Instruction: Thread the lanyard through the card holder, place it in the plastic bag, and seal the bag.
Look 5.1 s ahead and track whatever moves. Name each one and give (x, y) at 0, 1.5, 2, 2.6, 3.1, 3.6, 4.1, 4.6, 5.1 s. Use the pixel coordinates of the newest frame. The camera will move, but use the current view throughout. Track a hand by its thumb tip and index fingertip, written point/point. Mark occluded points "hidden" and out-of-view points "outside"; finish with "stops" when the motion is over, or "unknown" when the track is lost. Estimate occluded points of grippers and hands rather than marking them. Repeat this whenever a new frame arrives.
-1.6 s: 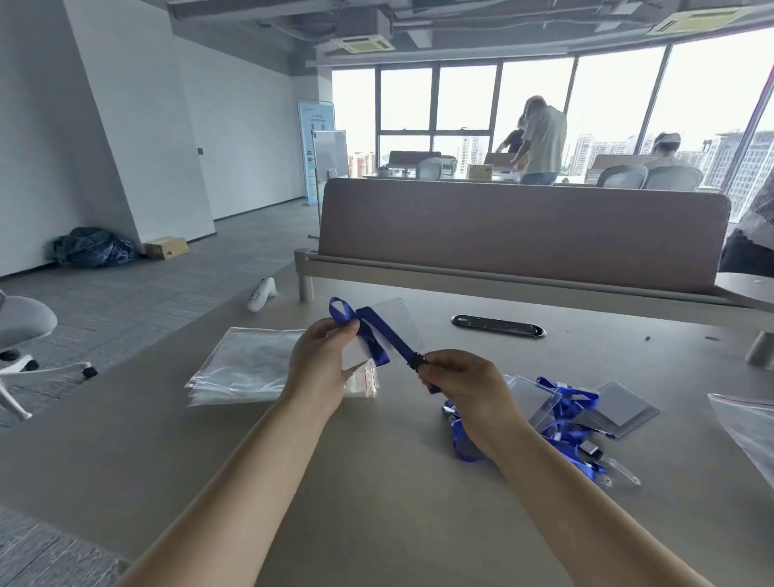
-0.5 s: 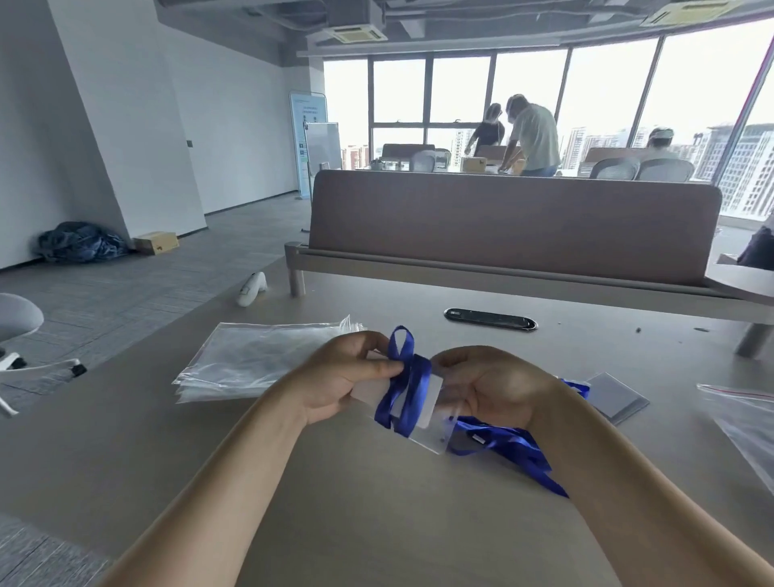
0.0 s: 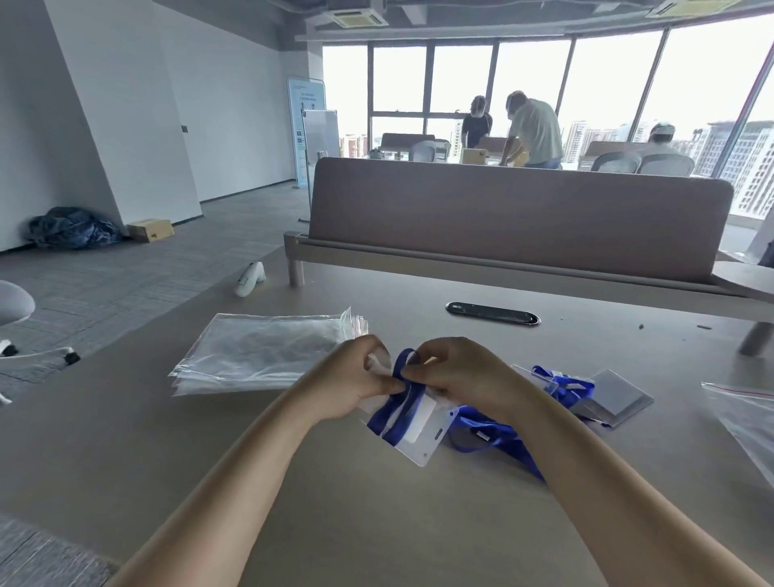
clear card holder wrapped in blue lanyard: (409, 411) (395, 365) (389, 355) (397, 357) (397, 356) (380, 359) (363, 371) (357, 370) (351, 385)
clear zip bag: (266, 349) (274, 346) (278, 363) (273, 379) (280, 381) (294, 371) (297, 366) (307, 364) (325, 368)
left hand: (406, 380)/(391, 367) (335, 353)/(345, 355) (343, 372)/(345, 358) (360, 372)/(357, 374) (359, 377)/(361, 380) (358, 365)/(364, 368) (351, 355)/(360, 357) (355, 349)/(357, 353) (335, 367)/(343, 357)
right hand: (402, 370)/(409, 377) (405, 338)/(407, 343) (403, 336)/(404, 341) (413, 347)/(413, 349) (412, 348)/(412, 348) (395, 356)/(397, 356) (368, 356)/(367, 361) (392, 342)/(401, 317) (412, 344)/(398, 340)

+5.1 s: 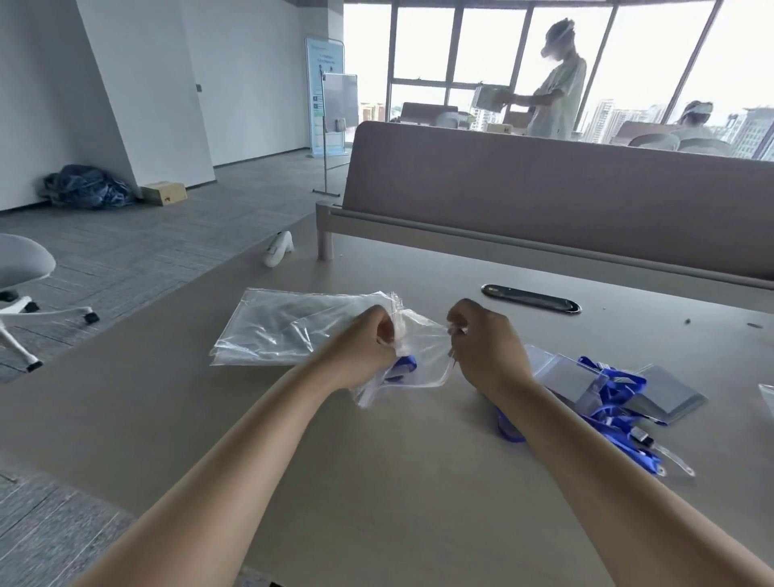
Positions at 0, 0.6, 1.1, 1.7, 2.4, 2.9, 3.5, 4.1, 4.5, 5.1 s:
clear card holder wrapped in blue lanyard: (399, 367) (382, 365) (354, 359) (353, 365) (363, 359) (359, 368) (351, 373) (364, 361) (371, 359) (378, 349)
clear zip bag: (381, 349) (373, 346) (362, 346) (369, 351) (370, 359) (367, 367) (362, 370) (369, 367) (374, 363) (385, 362)
left hand: (384, 347)/(391, 337) (333, 357)/(339, 366) (323, 336)/(320, 340) (320, 334)/(323, 337) (344, 348)/(344, 350) (348, 357)/(348, 358) (337, 353)/(345, 357) (354, 359)/(354, 360) (358, 357)/(362, 356) (378, 359)/(377, 354)
right hand: (464, 327)/(448, 322) (458, 340)/(450, 344) (425, 356)/(433, 335) (428, 354)/(426, 335) (389, 363)/(391, 322) (369, 357)/(370, 353) (358, 353)/(356, 361) (376, 352)/(375, 364) (397, 356)/(393, 364) (405, 362)/(403, 369)

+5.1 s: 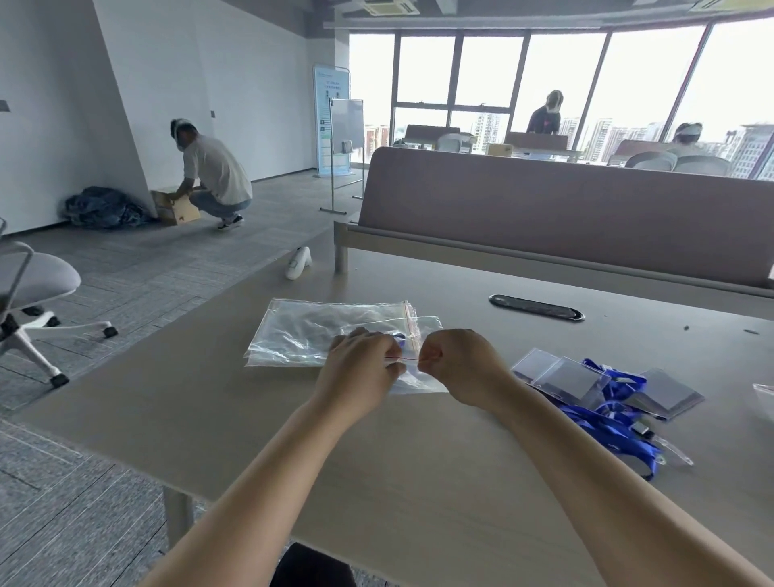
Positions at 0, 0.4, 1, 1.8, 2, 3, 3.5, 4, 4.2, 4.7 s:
clear card holder wrapped in blue lanyard: (400, 349) (401, 344) (402, 353) (405, 366) (404, 369) (582, 368) outside outside outside outside
clear zip bag: (406, 359) (411, 361) (421, 362) (419, 353) (416, 355) (575, 309) outside outside outside outside
left hand: (400, 357)/(399, 353) (397, 361)/(402, 360) (407, 360)/(417, 369) (403, 342)/(409, 352) (390, 335)/(392, 339) (545, 187)/(546, 192) outside outside outside outside
right hand: (424, 360)/(423, 365) (439, 362)/(439, 367) (459, 364)/(457, 366) (462, 347)/(460, 349) (476, 322)/(476, 326) (724, 205)/(713, 200) outside outside outside outside

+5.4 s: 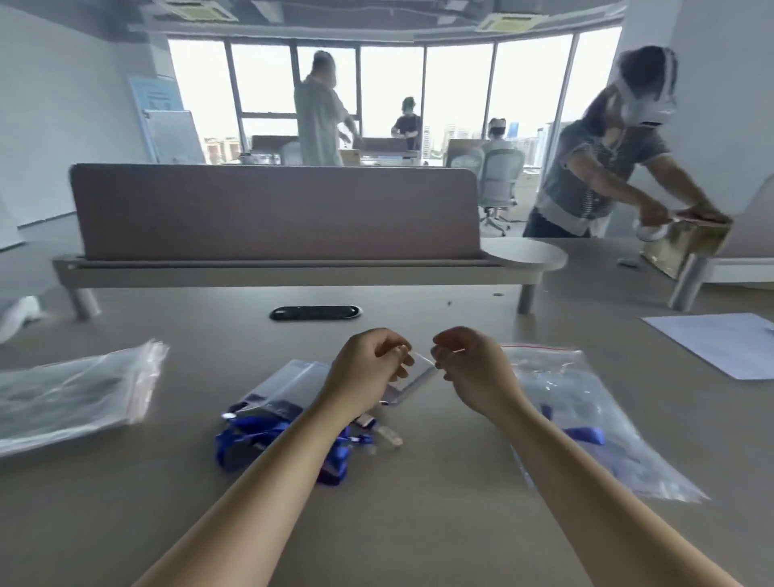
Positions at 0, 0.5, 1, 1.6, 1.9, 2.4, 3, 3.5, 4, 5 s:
clear card holder with white insert: (300, 385) (300, 385) (309, 385) (304, 358) (289, 351) (302, 343) (296, 335) (278, 321) (251, 315) (258, 362)
blue lanyard with clip: (357, 430) (357, 430) (357, 430) (357, 430) (357, 430) (357, 430) (335, 383) (315, 376) (231, 365) (203, 391)
left hand: (399, 347)/(410, 352) (280, 358)/(289, 365) (281, 372)/(288, 376) (286, 368)/(275, 372) (262, 354)/(266, 346) (278, 350)/(286, 342) (275, 342)/(281, 333) (257, 329)/(262, 316) (222, 307)/(234, 312) (245, 341)/(251, 338)
right hand: (434, 348)/(430, 343) (310, 380)/(332, 365) (308, 382)/(338, 363) (339, 342)/(336, 347) (362, 356)/(351, 358) (364, 363)/(366, 372) (365, 364)/(358, 365) (337, 326)/(342, 325) (288, 286)/(263, 293) (251, 309)/(227, 316)

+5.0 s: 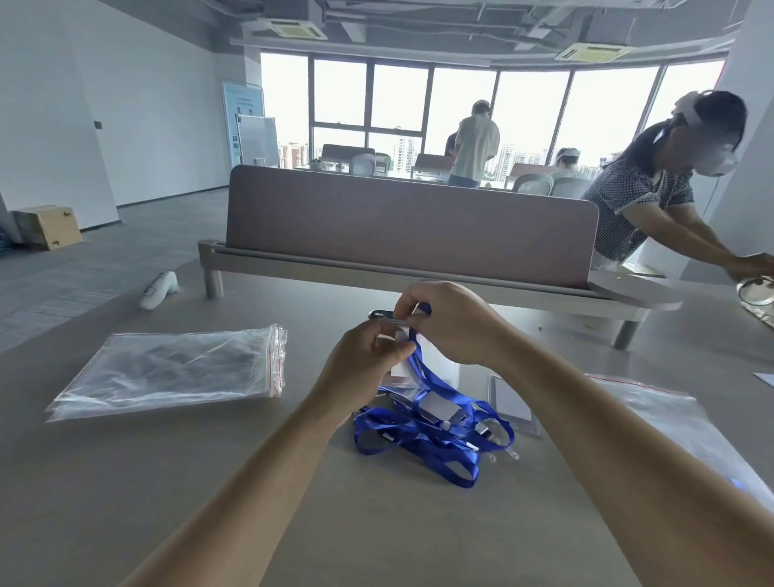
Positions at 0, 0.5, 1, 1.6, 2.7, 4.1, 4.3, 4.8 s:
clear card holder with white insert: (423, 359) (421, 367) (403, 351) (375, 315) (352, 329) (343, 424) (309, 422) (297, 379)
blue lanyard with clip: (429, 378) (415, 385) (401, 369) (362, 350) (344, 346) (296, 419) (243, 417) (231, 356)
left hand: (415, 338)/(415, 337) (406, 338)/(407, 351) (379, 320)/(386, 328) (344, 295)/(352, 292) (321, 315)/(326, 311) (325, 377)/(307, 384) (289, 377)/(271, 385) (251, 356)/(256, 352)
right hand: (417, 311)/(398, 315) (398, 323)/(404, 312) (416, 308)/(436, 308) (382, 392)/(390, 403) (367, 392)/(363, 405) (337, 383)/(337, 379) (303, 386)/(309, 383) (304, 354)/(304, 353)

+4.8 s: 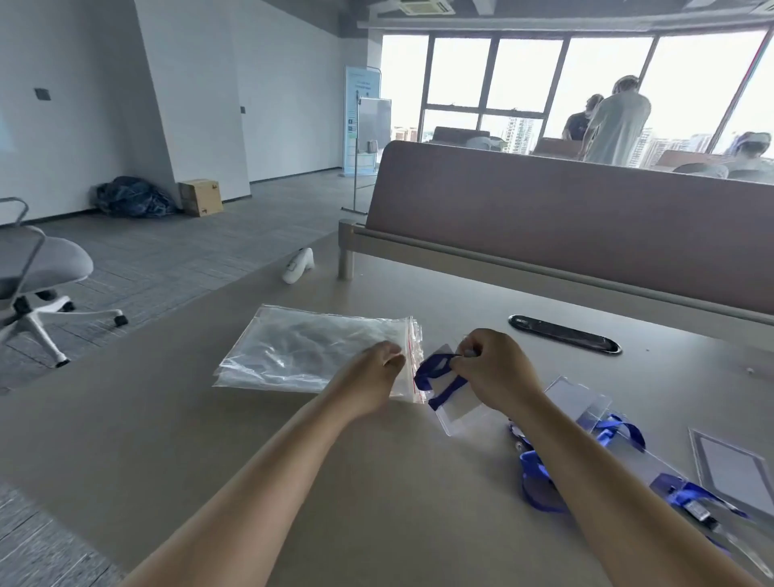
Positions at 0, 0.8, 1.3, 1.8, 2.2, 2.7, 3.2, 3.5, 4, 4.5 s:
clear card holder with white insert: (455, 393) (487, 447) (481, 461) (482, 464) (488, 465) (487, 417) (460, 423) (446, 423) (436, 442) (426, 451)
blue lanyard with clip: (439, 376) (468, 421) (464, 437) (462, 437) (469, 437) (482, 401) (464, 417) (450, 422) (434, 443) (423, 451)
clear zip bag: (322, 351) (341, 399) (352, 404) (359, 392) (357, 393) (369, 409) (368, 417) (377, 412) (400, 425) (405, 427)
left hand: (400, 355)/(400, 349) (423, 441)/(416, 430) (416, 452)/(406, 459) (408, 419)/(405, 431) (407, 412)/(409, 422) (442, 428)/(437, 436) (448, 413)/(451, 419) (437, 401)/(444, 407) (427, 408)/(423, 415) (383, 450)/(383, 462)
right hand: (463, 364)/(467, 364) (494, 406)/(494, 406) (486, 416)/(492, 422) (486, 417)/(490, 419) (493, 419)/(494, 420) (508, 389)/(520, 407) (469, 400)/(474, 432) (448, 416)/(470, 405) (504, 401)/(484, 396) (516, 416)/(490, 408)

